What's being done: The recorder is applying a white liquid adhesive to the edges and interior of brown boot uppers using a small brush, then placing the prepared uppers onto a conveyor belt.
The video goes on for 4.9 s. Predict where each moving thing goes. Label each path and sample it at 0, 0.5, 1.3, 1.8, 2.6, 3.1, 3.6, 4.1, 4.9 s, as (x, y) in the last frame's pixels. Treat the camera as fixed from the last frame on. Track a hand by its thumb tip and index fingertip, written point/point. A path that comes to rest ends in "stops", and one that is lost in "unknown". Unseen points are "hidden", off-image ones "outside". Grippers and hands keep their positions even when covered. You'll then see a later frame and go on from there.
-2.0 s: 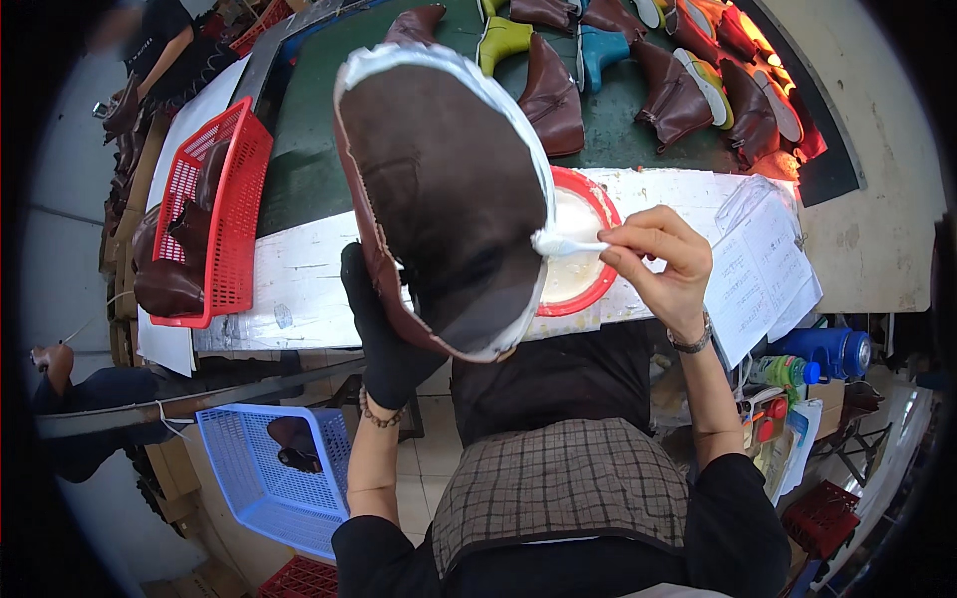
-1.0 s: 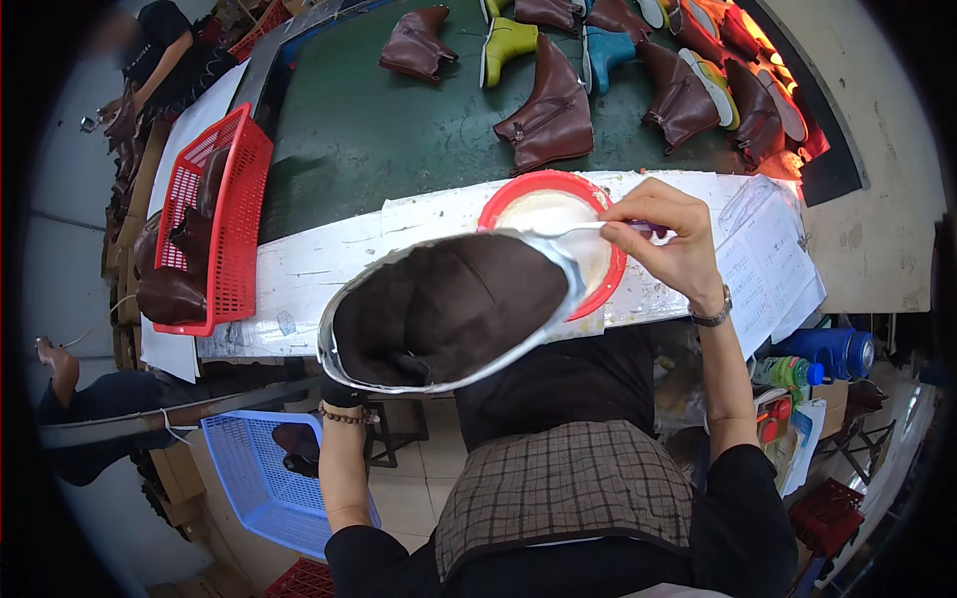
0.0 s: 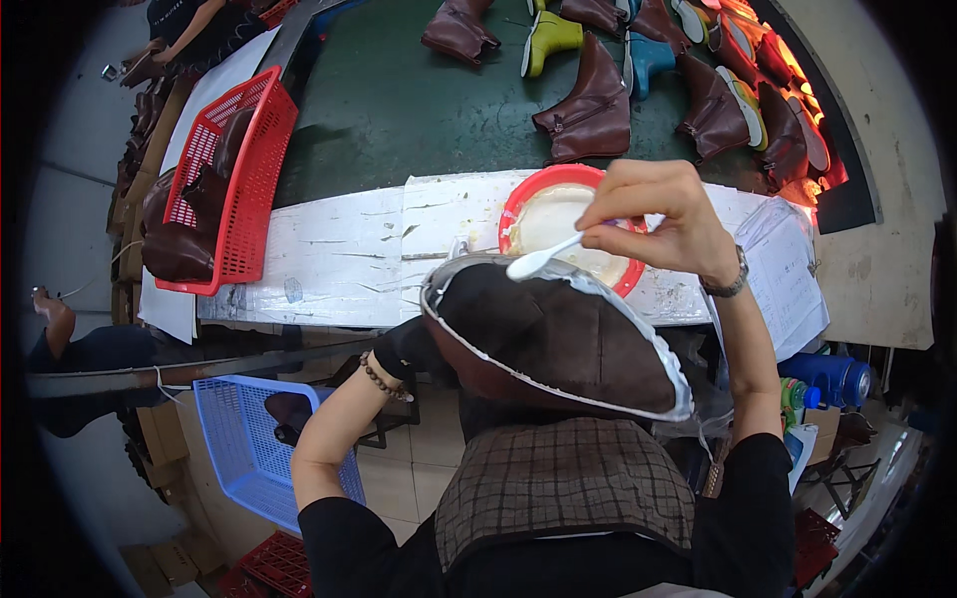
white and purple toothbrush: (568, 244) (598, 233) (596, 237) (676, 178) (687, 187) (697, 192) (650, 222) (579, 190) (434, 163)
brown leather boot upper: (553, 341) (506, 322) (461, 146) (440, 134) (518, 112) stops
brown leather boot upper: (289, 416) (289, 416) (289, 416) (289, 416) (289, 416) (255, 410) (405, 257) (400, 251) (432, 251)
left hand: (466, 256)/(446, 216) (433, 256)/(422, 214) (421, 223)/(396, 188) (420, 195)/(406, 150) (249, 363)/(220, 367) (238, 443)/(220, 423) (357, 268)/(356, 237) (349, 276)/(349, 254) (393, 212)/(407, 214)
right hand: (592, 231)/(591, 219) (615, 237)/(613, 213) (620, 255)/(623, 231) (676, 204)/(662, 198) (689, 201)/(680, 203) (694, 208)/(685, 205) (666, 230)/(667, 221) (561, 237)/(559, 216) (434, 205)/(444, 212)

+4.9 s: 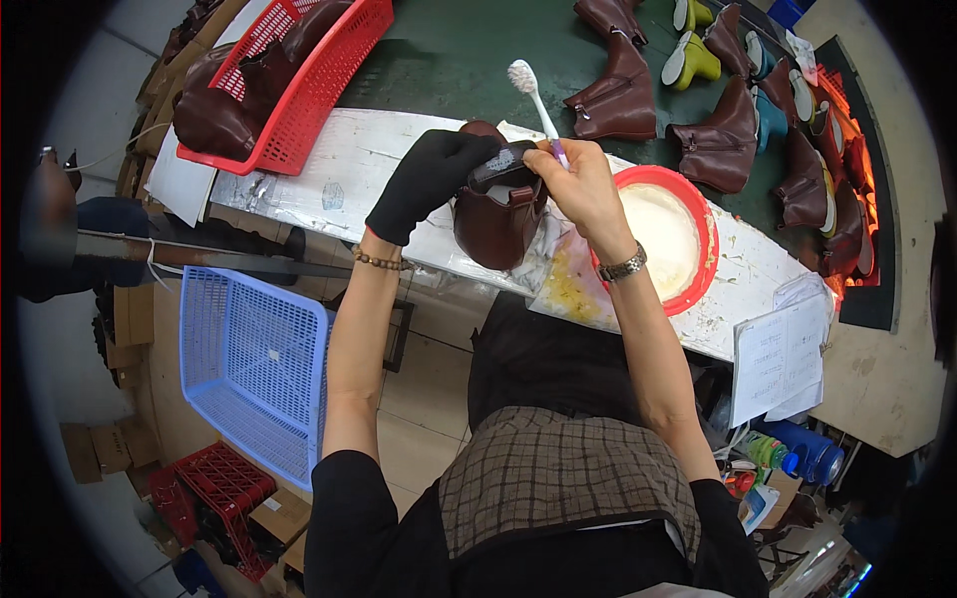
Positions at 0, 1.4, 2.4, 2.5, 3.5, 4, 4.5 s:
white and purple toothbrush: (543, 115) (699, 255) (697, 250) (693, 257) (688, 269) (714, 265) (670, 319)
brown leather boot upper: (498, 202) (460, 171) (494, 166) (481, 163) (584, 189) (593, 156) (611, 124)
left hand: (488, 145)/(495, 154) (461, 156)/(449, 148) (489, 176)/(478, 149) (478, 177)/(467, 146) (537, 288)/(501, 162) (542, 274)/(502, 169) (544, 204)/(540, 156)
right hand: (530, 155)/(532, 166) (710, 268)/(713, 262) (704, 265)/(705, 258) (706, 265)/(707, 261) (694, 282)/(700, 268) (720, 278)/(734, 263) (680, 329)/(691, 314)

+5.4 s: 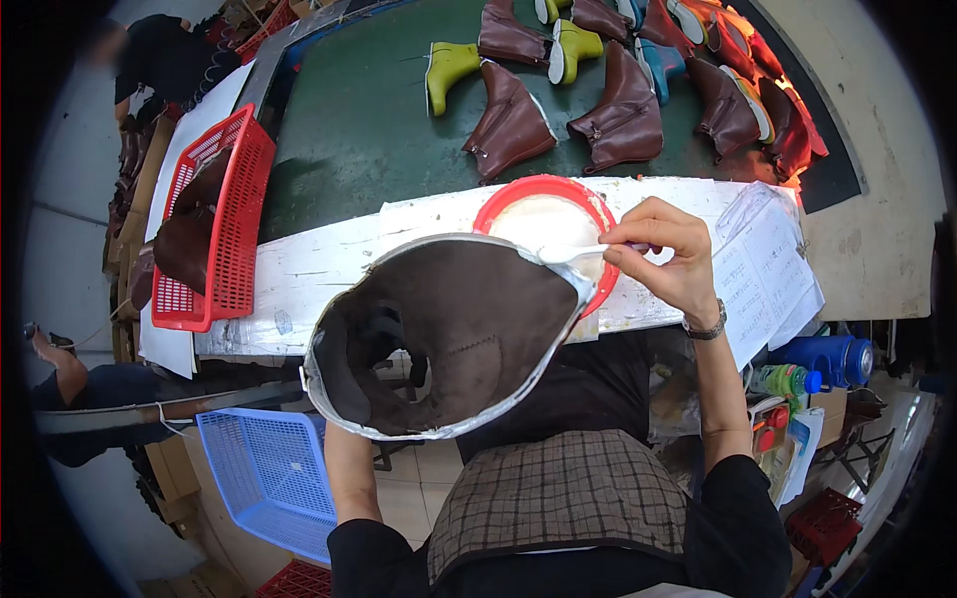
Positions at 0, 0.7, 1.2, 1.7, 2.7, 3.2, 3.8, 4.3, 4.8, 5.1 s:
white and purple toothbrush: (592, 250) (555, 240) (459, 262) (649, 181) (664, 186) (660, 182) (597, 240) (604, 237) (579, 253) (574, 260)
brown leather boot upper: (446, 336) (503, 348) (520, 352) (352, 108) (407, 57) stops
brown leather boot upper: (182, 250) (182, 250) (182, 250) (182, 250) (154, 282) (190, 284) (376, 275) (397, 299) (456, 323) (422, 276)
left hand: (412, 329)/(388, 267) (452, 317)/(454, 284) (488, 338)/(494, 284) (339, 155)/(358, 143) (188, 264)/(152, 277) (198, 263)/(192, 265) (353, 292)/(349, 252) (385, 280)/(384, 268) (444, 290)/(444, 259) (404, 259)/(396, 242)
right hand: (608, 252)/(607, 237) (580, 239)/(570, 221) (486, 245)/(479, 236) (655, 206)/(646, 209) (663, 205)/(656, 203) (659, 206)/(650, 204) (613, 247)/(614, 239) (616, 250)/(617, 236) (591, 262)/(593, 246) (595, 270)/(594, 254)

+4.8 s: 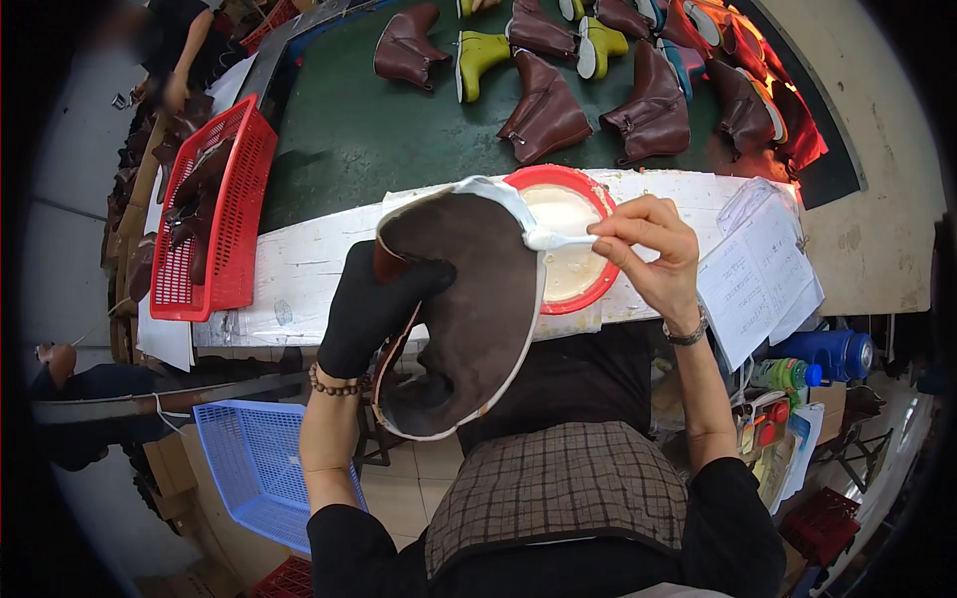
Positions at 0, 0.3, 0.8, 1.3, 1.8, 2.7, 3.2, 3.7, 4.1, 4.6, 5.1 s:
white and purple toothbrush: (583, 239) (577, 248) (606, 226) (583, 203) (573, 288) (604, 225) (590, 241) (581, 236) (513, 247) (667, 163) (676, 184)
brown leather boot upper: (461, 306) (427, 260) (391, 252) (469, 232) (459, 167) (449, 299) (476, 319) (523, 331) (553, 356) (394, 149) (458, 123)
left hand: (449, 273)/(449, 243) (408, 244)/(400, 228) (413, 326)/(354, 247) (455, 320)/(394, 250) (453, 262)/(400, 225) (408, 323)/(377, 249) (402, 304)/(401, 261) (425, 316)/(436, 283) (455, 344)/(467, 313) (389, 200)/(367, 169) (262, 127)/(249, 114)
right hand: (595, 249)/(597, 232) (598, 258)/(598, 241) (622, 238)/(624, 232) (596, 220)/(596, 201) (593, 292)/(595, 274) (617, 227)/(620, 221) (609, 243)/(608, 228) (602, 237)/(598, 219) (534, 233)/(529, 220) (664, 179)/(654, 178) (675, 202)/(668, 199)

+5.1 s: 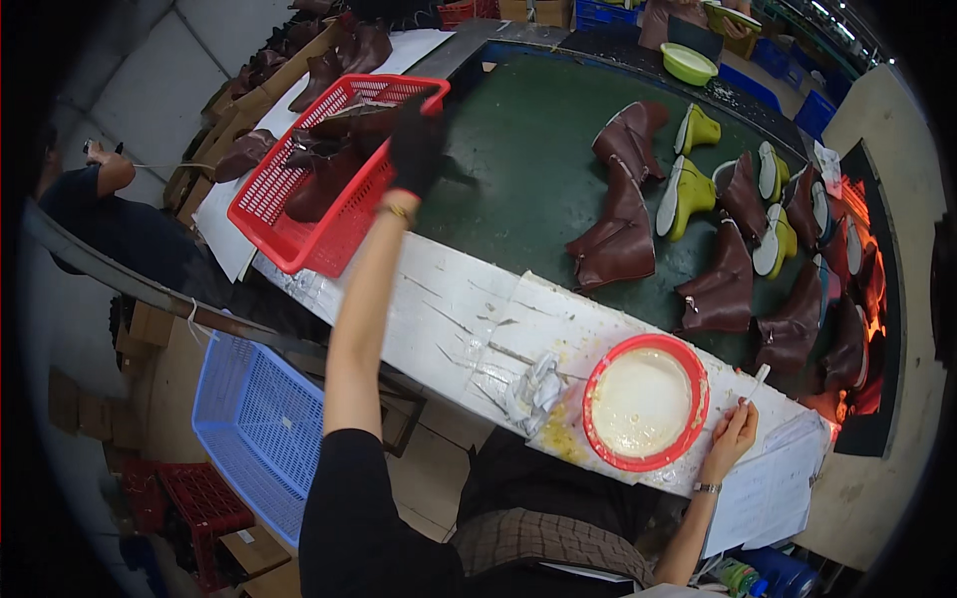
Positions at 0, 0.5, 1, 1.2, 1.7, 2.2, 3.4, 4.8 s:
white and purple toothbrush: (752, 389) (749, 388) (689, 414) (676, 418) (676, 431) (656, 446) (722, 408) (681, 434)
brown leather boot upper: (366, 123) (325, 53) (502, 327) (485, 324) (553, 469) (564, 392) (628, 393) (538, 426)
left hand: (438, 123)/(431, 100) (354, 103)/(352, 82) (475, 355)/(490, 319) (499, 315)/(488, 270) (558, 441)/(559, 410) (556, 378)/(545, 355) (549, 433)/(562, 395) (474, 421)/(493, 364)
right hand: (744, 403)/(738, 397) (742, 407)/(734, 403) (699, 426)/(702, 420) (688, 422)/(693, 417) (687, 439)/(696, 430) (667, 455)/(675, 446) (722, 424)/(732, 415) (690, 444)/(698, 434)

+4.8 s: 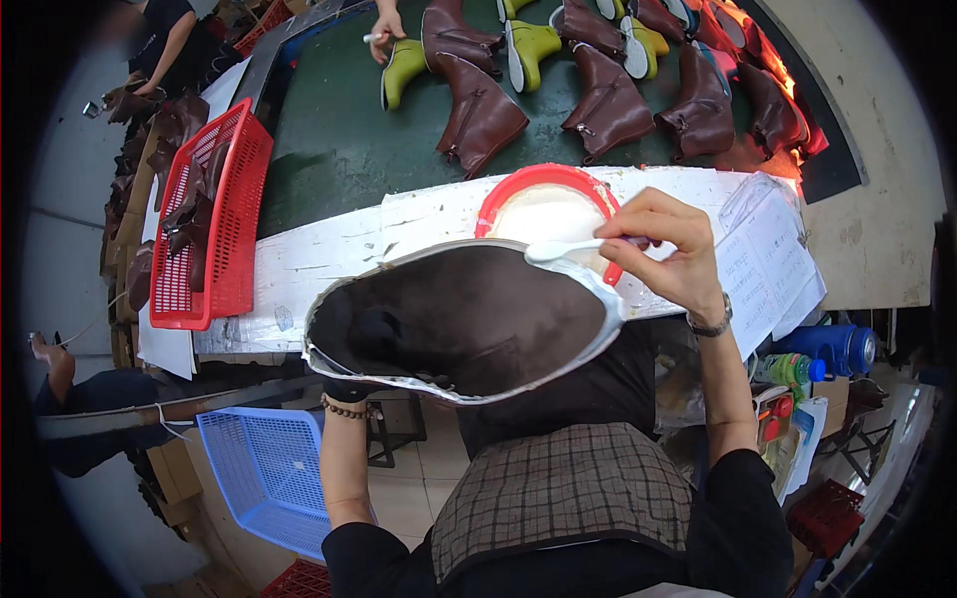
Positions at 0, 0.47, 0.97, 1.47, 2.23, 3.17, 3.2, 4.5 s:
white and purple toothbrush: (589, 244) (577, 239) (537, 257) (663, 179) (645, 220) (645, 220) (645, 220) (662, 230)
brown leather boot upper: (464, 321) (508, 334) (564, 366) (338, 179) (366, 56) stops
left hand: (413, 352)/(401, 293) (454, 363)/(457, 302) (476, 400)/(497, 355) (341, 263)/(346, 240) (381, 261)/(407, 260) (556, 392)/(558, 369) (566, 393)/(569, 371) (188, 249)/(181, 247)
right hand: (606, 248)/(606, 232) (601, 241)/(596, 225) (567, 251)/(560, 232) (671, 188)/(668, 190) (650, 418)/(652, 414) (630, 395)/(620, 375) (641, 387)/(634, 370) (695, 248)/(693, 240)

